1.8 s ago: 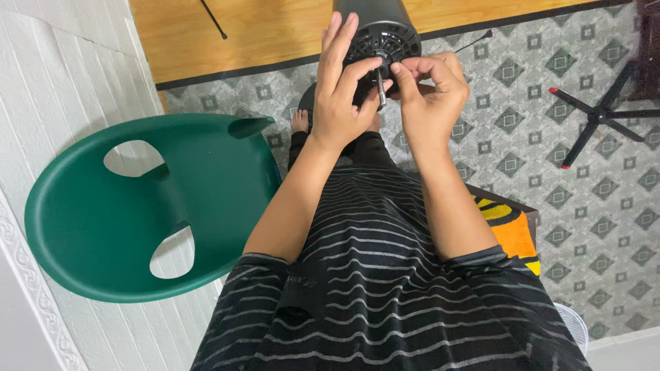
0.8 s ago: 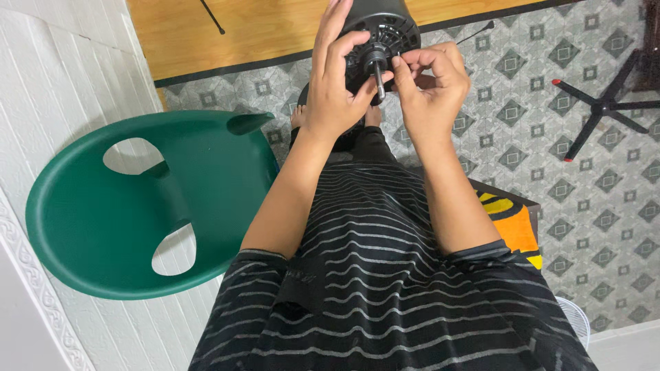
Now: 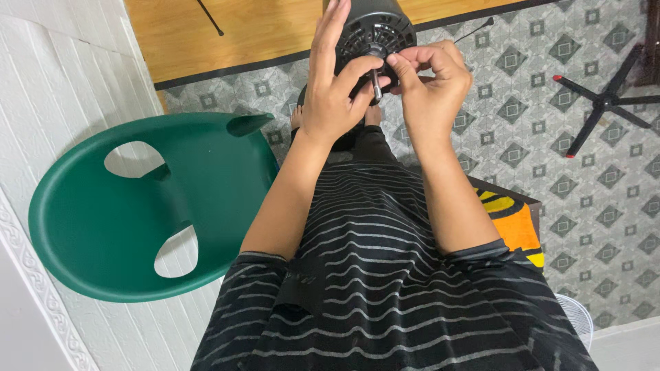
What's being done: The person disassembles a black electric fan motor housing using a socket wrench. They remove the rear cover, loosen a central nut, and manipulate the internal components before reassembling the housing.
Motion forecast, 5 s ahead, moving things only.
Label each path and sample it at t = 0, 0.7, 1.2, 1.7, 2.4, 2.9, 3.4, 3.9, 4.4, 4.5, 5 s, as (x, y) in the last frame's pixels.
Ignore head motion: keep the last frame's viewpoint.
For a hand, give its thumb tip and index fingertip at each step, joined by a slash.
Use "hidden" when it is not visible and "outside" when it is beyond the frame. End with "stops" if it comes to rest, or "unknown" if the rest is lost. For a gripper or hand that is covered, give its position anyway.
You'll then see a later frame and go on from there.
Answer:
black fan motor housing: (373, 29) (374, 32) (377, 35) (376, 38) (379, 40) (380, 41) (375, 47) (374, 46) (387, 57) (388, 60) (384, 45)
left hand: (384, 73)/(376, 60) (382, 69)/(374, 37) (385, 72)/(378, 47) (388, 77)/(379, 57) (393, 79)/(381, 55) (390, 77)/(378, 53) (383, 76)/(373, 54) (383, 75)/(367, 51) (397, 85)/(386, 69) stops
right hand: (391, 56)/(399, 58) (396, 57)/(418, 46) (394, 63)/(419, 48) (396, 67)/(420, 53) (398, 61)/(418, 52) (398, 59)/(420, 55) (472, 117)/(480, 118) (474, 284)/(481, 289) (475, 222)/(482, 223) (472, 185)/(484, 179) (403, 75)/(423, 47)

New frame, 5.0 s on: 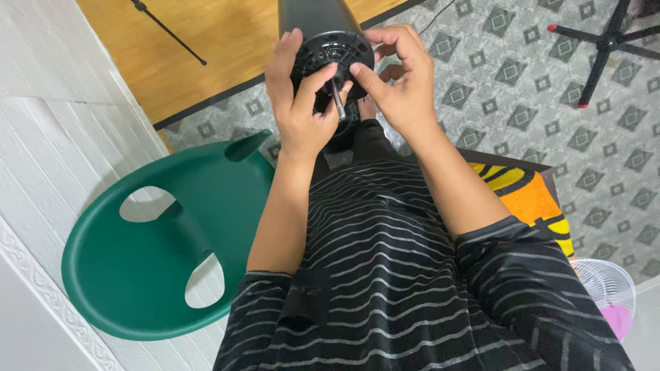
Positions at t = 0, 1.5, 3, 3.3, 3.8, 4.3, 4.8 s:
right hand: (354, 68)/(365, 36) (360, 68)/(371, 47) (369, 70)/(381, 49) (429, 112)/(433, 106) (395, 100)/(402, 89) (359, 67)/(366, 69) (363, 65)/(369, 65)

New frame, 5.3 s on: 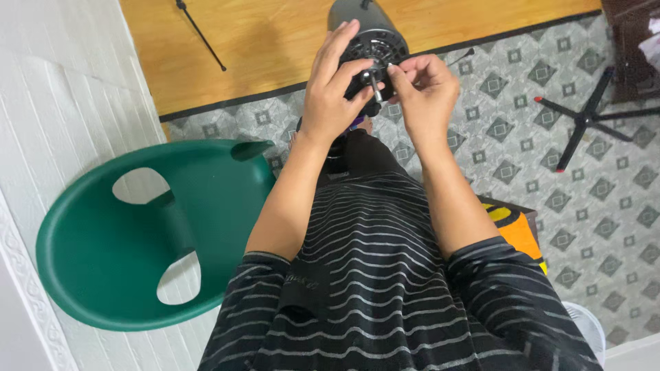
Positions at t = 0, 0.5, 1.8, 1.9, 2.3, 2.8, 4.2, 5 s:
black fan motor housing: (368, 41) (367, 43) (369, 45) (371, 46) (370, 46) (370, 47) (364, 52) (300, 60)
left hand: (374, 85)/(367, 64) (379, 90)/(366, 72) (384, 89)/(369, 73) (384, 89)/(369, 73) (384, 88)/(368, 71) (386, 89)/(371, 71) (383, 90)/(364, 77) (285, 67)/(255, 55)
right hand: (392, 67)/(399, 70) (389, 79)/(408, 52) (391, 81)/(407, 60) (390, 81)/(406, 61) (389, 80)/(406, 63) (392, 78)/(409, 61) (389, 82)/(406, 68) (454, 326)/(452, 330)

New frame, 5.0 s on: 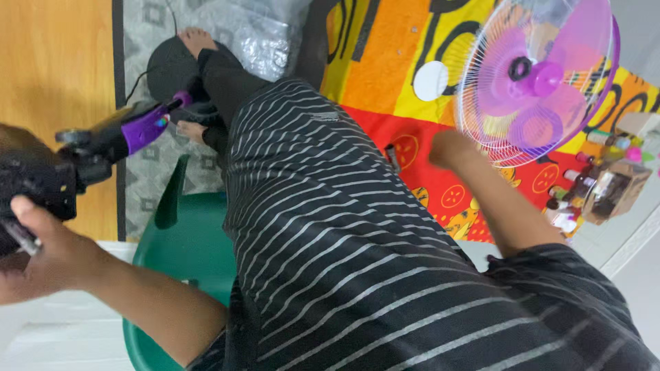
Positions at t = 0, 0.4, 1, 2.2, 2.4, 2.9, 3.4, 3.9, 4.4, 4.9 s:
black fan motor housing: (29, 185) (11, 203) outside outside outside outside outside outside outside outside
T-shaped metal socket wrench: (393, 160) (394, 154) (425, 100) (128, 199) (108, 245) (144, 223) (165, 201) (134, 208) (131, 230) (134, 194)
left hand: (27, 213)/outside (32, 210)/outside (72, 177)/(29, 207) (57, 183)/(20, 208) (59, 186)/(20, 211) (56, 190)/(19, 212) (70, 187)/(21, 209) (68, 189)/(16, 211) (61, 197)/outside (69, 212)/outside
right hand: (437, 153)/(440, 154) (401, 165)/(413, 161) (422, 113)/(422, 114) (143, 225)/(131, 219) (158, 268)/(55, 250) (141, 232)/(90, 218) (137, 204)/(106, 199) (84, 198)/(69, 201) (75, 212)/(63, 210) (72, 194)/(72, 176)

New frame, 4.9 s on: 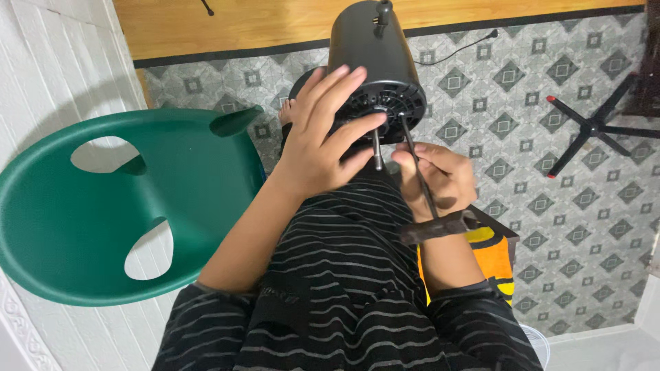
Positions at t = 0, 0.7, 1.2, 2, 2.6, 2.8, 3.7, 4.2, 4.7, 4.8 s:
black fan motor housing: (376, 72) (401, 84) stops
T-shaped metal socket wrench: (433, 214) (433, 211) (444, 196) (438, 190) (439, 200) (429, 203) (473, 193) (452, 192) (451, 196) (446, 192)
left hand: (371, 151)/(373, 122) (414, 243)/(441, 216) (435, 231)/(454, 209) (429, 217)/(447, 205) (430, 213)/(453, 199) (441, 239)/(468, 230) unknown
right hand: (392, 154)/(428, 167) (407, 169)/(413, 163) (413, 152)/(422, 146) (421, 156)/(423, 143) (411, 161)/(417, 145) (411, 163)/(413, 151) (445, 142)/(447, 141) (448, 157)/(445, 146) (435, 192)/(433, 145) (430, 178)/(432, 145)

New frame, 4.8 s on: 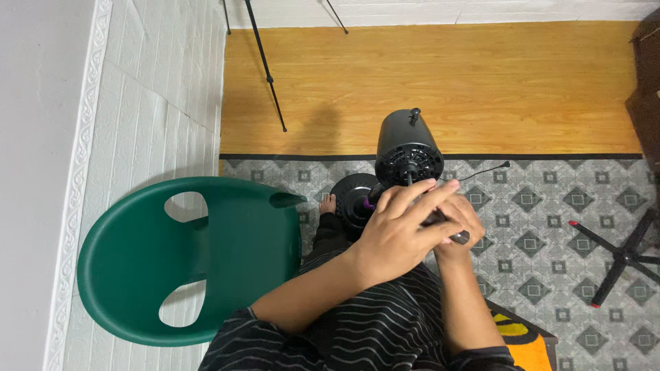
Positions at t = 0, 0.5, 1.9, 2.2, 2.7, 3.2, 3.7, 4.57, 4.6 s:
T-shaped metal socket wrench: (443, 224) (437, 220) (432, 219) (446, 220) (447, 221) (440, 232) (428, 230) (415, 231) (415, 231)
left hand: (443, 241)/(456, 224) (437, 234)/(428, 199) (445, 242)/(428, 213) (439, 237)/(442, 206) (449, 240)/(441, 206) (440, 261)/(432, 239) (412, 171)/(413, 134) (409, 163)/(407, 135) (409, 163)/(407, 135)
right hand: (433, 216)/(434, 197) (427, 201)/(433, 193) (420, 199)/(425, 194) (423, 203)/(426, 192) (418, 200)/(426, 187) (442, 225)/(444, 204) (427, 216)/(457, 195) (424, 232)/(416, 197) (418, 230)/(416, 197)

